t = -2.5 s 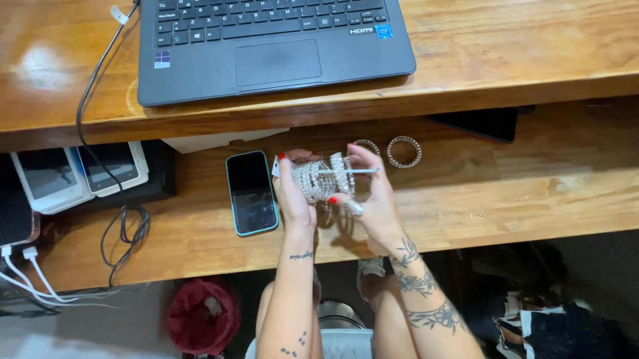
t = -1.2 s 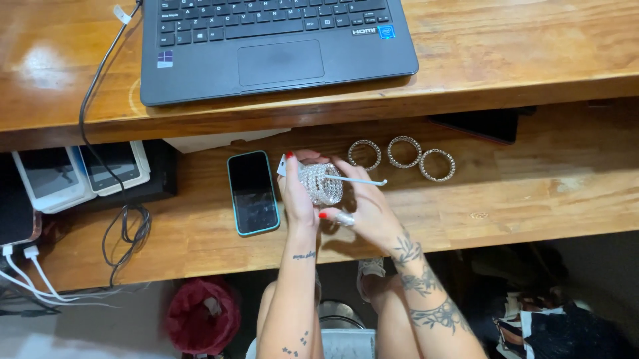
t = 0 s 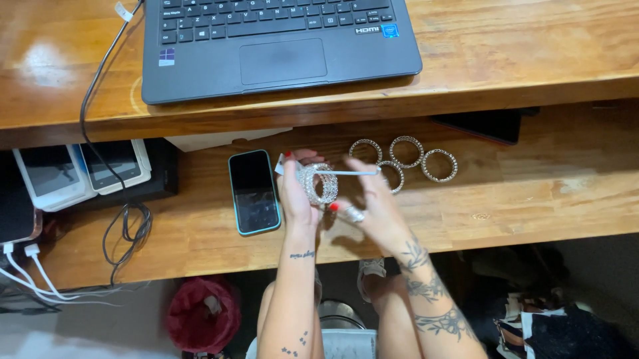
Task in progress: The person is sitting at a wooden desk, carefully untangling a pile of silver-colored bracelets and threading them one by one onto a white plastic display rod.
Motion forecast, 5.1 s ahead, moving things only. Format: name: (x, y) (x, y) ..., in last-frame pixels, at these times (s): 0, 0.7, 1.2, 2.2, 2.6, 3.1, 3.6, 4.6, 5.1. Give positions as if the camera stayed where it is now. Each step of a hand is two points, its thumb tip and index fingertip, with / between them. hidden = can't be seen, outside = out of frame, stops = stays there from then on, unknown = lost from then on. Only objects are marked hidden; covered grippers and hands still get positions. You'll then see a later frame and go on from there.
white display rod: (334, 173) (327, 165) (324, 170) (362, 176) (331, 164) (323, 157) (325, 155) (313, 158) (320, 161)
silver rhinestone bracelet: (326, 184) (431, 169) (342, 179) (342, 179) (342, 179) (342, 179) (342, 179) (398, 142) (304, 178)
silver rhinestone bracelet: (313, 184) (312, 184) (312, 184) (335, 184) (369, 167) (382, 166) (420, 174) stops
left hand: (290, 153)/(312, 154) (282, 156)/(301, 153) (280, 155)/(301, 156) (319, 151)/(334, 144) (295, 152)/(314, 145) (276, 155)/(294, 149) (277, 154)/(297, 148) (266, 156)/(286, 151) (275, 156)/(296, 150)
right hand: (326, 202)/(345, 156) (394, 173)/(452, 160) (342, 191)/(367, 152) (324, 206)/(340, 159) (351, 186)/(383, 150) (370, 176)/(397, 159) (411, 193)/(434, 178) (382, 161)/(390, 157) (367, 181)/(382, 160)

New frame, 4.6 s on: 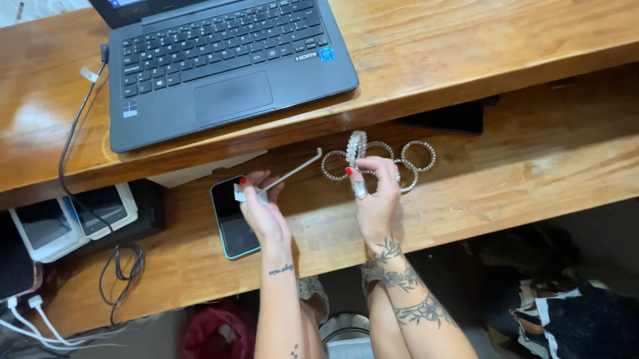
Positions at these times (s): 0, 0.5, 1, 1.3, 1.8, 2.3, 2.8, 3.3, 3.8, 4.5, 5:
white display rod: (288, 176) (293, 177) (298, 177) (306, 180) (292, 180) (294, 182) (296, 177) (295, 174) (294, 175) (303, 176) (302, 177)
silver rhinestone bracelet: (336, 165) (336, 165) (336, 165) (336, 165) (318, 176) (324, 170) (289, 196) (291, 193) hidden hidden hidden
silver rhinestone bracelet: (377, 157) (377, 157) (377, 157) (377, 157) (377, 157) (377, 157) (375, 156) (331, 161) (296, 188) (301, 188) hidden
silver rhinestone bracelet: (418, 156) (418, 156) (418, 156) (418, 156) (418, 156) (418, 156) (418, 156) (418, 156) (418, 156) (418, 156) (402, 161)
silver rhinestone bracelet: (367, 182) (367, 184) (368, 158) (301, 191) (284, 195) (285, 197) hidden hidden hidden hidden hidden
silver rhinestone bracelet: (356, 150) (280, 196) (279, 197) (284, 196) (274, 194) hidden hidden hidden hidden hidden hidden
silver rhinestone bracelet: (401, 176) (401, 176) (401, 176) (401, 176) (401, 176) (401, 176) (401, 176) (401, 176) (391, 170) (370, 159) (307, 184)
left hand: (242, 180)/(261, 173) (250, 179)/(269, 170) (249, 179)/(271, 171) (258, 176)/(280, 170) (245, 181)/(268, 172) (245, 183)/(268, 173) (244, 180)/(266, 171) (247, 180)/(268, 171) (242, 179)/(264, 169) (255, 177)/(274, 169) (253, 177)/(274, 169)
right hand: (349, 169)/(355, 164) (343, 189)/(354, 168) (358, 169)/(359, 164) (322, 197)/(334, 178) (324, 193)/(324, 186) (319, 194)/(325, 188) (358, 181)/(371, 175) (327, 184)/(330, 178) (373, 187)/(373, 171) (360, 175)/(361, 174) (370, 186)/(383, 156)

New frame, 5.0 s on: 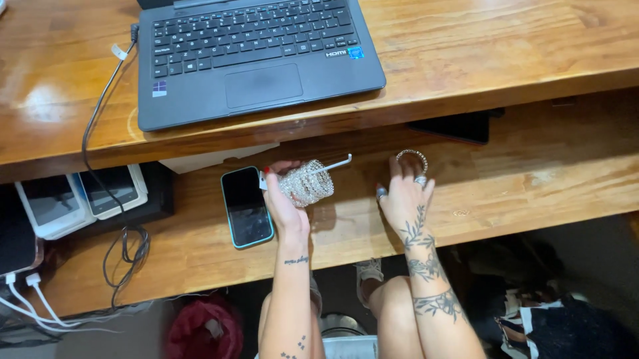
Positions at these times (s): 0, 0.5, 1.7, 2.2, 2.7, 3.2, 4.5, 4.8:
silver rhinestone bracelet: hidden hidden hidden hidden hidden (311, 183) (417, 151) (413, 162)
silver rhinestone bracelet: (410, 165) (400, 149) (369, 163) (385, 175) stops
silver rhinestone bracelet: (321, 179) (316, 179) (320, 177) (319, 177) (334, 176) (364, 170) stops
right hand: (378, 187)/(392, 158) (393, 167)/(400, 156) (351, 175)/(385, 139) (364, 172)/(379, 145) (323, 199)/(345, 150) (356, 184)/(378, 166) (402, 168)/(407, 162) (369, 170)/(372, 159)

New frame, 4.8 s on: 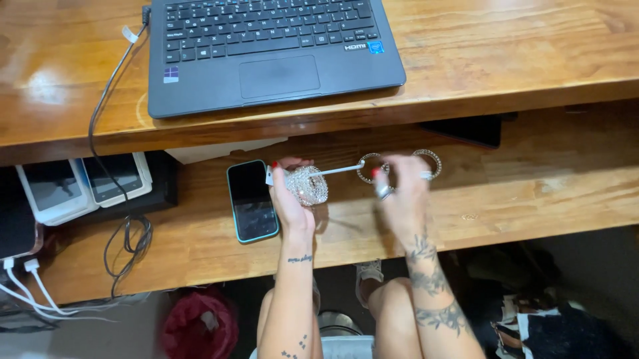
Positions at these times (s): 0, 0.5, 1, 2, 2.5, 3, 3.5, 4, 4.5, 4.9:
white display rod: (321, 173) (319, 175) (308, 167) (311, 168) (304, 167) (341, 173) (305, 164) (307, 165) (307, 164) (325, 168)
silver rhinestone bracelet: (316, 185) (359, 163) (337, 172) (329, 166) stops
silver rhinestone bracelet: hidden (308, 187) (301, 187) (385, 166) (368, 196) hidden hidden hidden (378, 197) (402, 154)
silver rhinestone bracelet: hidden hidden hidden (300, 187) (297, 186) (326, 173) (363, 165) (331, 199) stops
left hand: (275, 165)/(298, 160) (273, 165)/(296, 160) (263, 169)/(283, 162) (268, 165)/(290, 160) (264, 166)/(285, 160) (303, 164)/(317, 155) (270, 169)/(280, 162) (266, 167)/(281, 163) (266, 166)/(282, 163) (281, 163)/(297, 160)
right hand: (379, 170)/(383, 158) (347, 183)/(349, 179) (334, 188)/(334, 183) (366, 179)/(372, 179) (358, 205)/(366, 195) (333, 193)/(334, 188) (355, 184)/(358, 175) (341, 200)/(346, 182) (365, 208)/(363, 194) (392, 173)/(398, 166)

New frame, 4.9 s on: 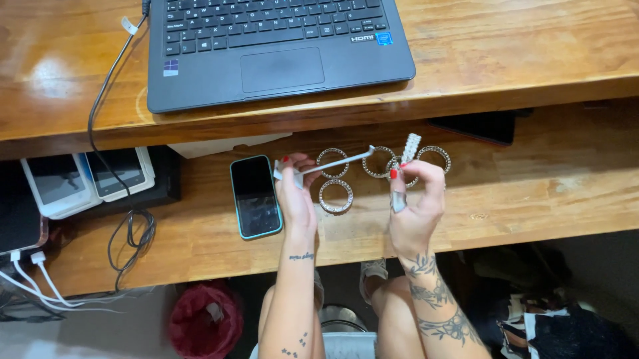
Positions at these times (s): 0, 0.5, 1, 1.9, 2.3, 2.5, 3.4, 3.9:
white display rod: (329, 165) (324, 163) (314, 162) (325, 165) (329, 166) (333, 169) stops
silver rhinestone bracelet: (402, 172) (402, 172) (402, 172) (402, 172) (402, 172) (402, 172) (396, 165) (333, 185)
silver rhinestone bracelet: (409, 152) (308, 181) (299, 182) (305, 179) hidden hidden hidden hidden
silver rhinestone bracelet: (335, 196) (335, 196) (370, 160) (315, 180) (315, 180) (321, 182) hidden hidden
silver rhinestone bracelet: (379, 162) (379, 162) (379, 162) (377, 171) (392, 153) (373, 151) (327, 182) hidden
left hand: (285, 159)/(302, 156) (283, 160)/(304, 150) (271, 161)/(291, 150) (282, 159)/(299, 142) (284, 157)/(302, 142) (293, 157)/(312, 143) stops
right hand: (399, 171)/(405, 164) (339, 196)/(340, 185) (364, 173)/(372, 169) (377, 189)/(373, 178) (405, 166)/(402, 153) (383, 173)/(388, 170) (393, 175)/(396, 169) (385, 192)/(388, 172)

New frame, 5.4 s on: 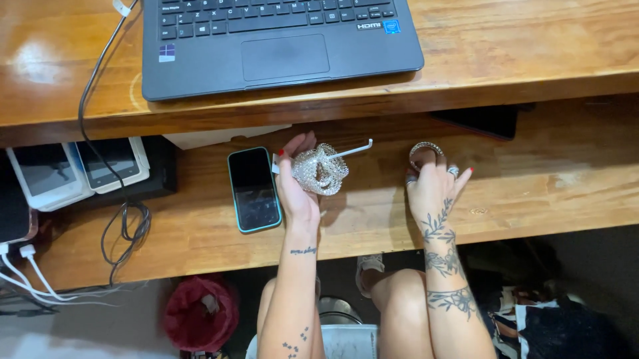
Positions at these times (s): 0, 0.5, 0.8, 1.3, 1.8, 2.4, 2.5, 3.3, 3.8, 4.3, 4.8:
white display rod: (327, 158) (341, 158) (339, 159) (378, 185) (388, 182) (341, 165) (329, 160) (309, 153) (318, 155) (332, 156) (348, 154)
silver rhinestone bracelet: (427, 157) (400, 145) (347, 163) hidden hidden hidden hidden hidden hidden hidden hidden
silver rhinestone bracelet: hidden hidden hidden hidden hidden hidden hidden (383, 162) (381, 163) (402, 140) (324, 169)
left hand: (283, 153)/(304, 135) (291, 151)/(313, 136) (291, 150)/(314, 135) (336, 154)/(357, 142) (352, 156)/(367, 135) (309, 150)/(327, 134) (290, 150)/(309, 132) (253, 150)/(277, 136) (257, 150)/(285, 137) (277, 151)/(301, 139) (291, 153)/(316, 139)
right hand: (411, 176)/(423, 156) (387, 167)/(396, 179) (439, 174)/(453, 143) (346, 188)/(358, 137) (355, 188)/(359, 150) (393, 173)/(390, 141) (400, 167)/(401, 139) (386, 175)/(414, 140) (372, 178)/(375, 171) (406, 152)/(427, 140) (435, 156)/(437, 140)

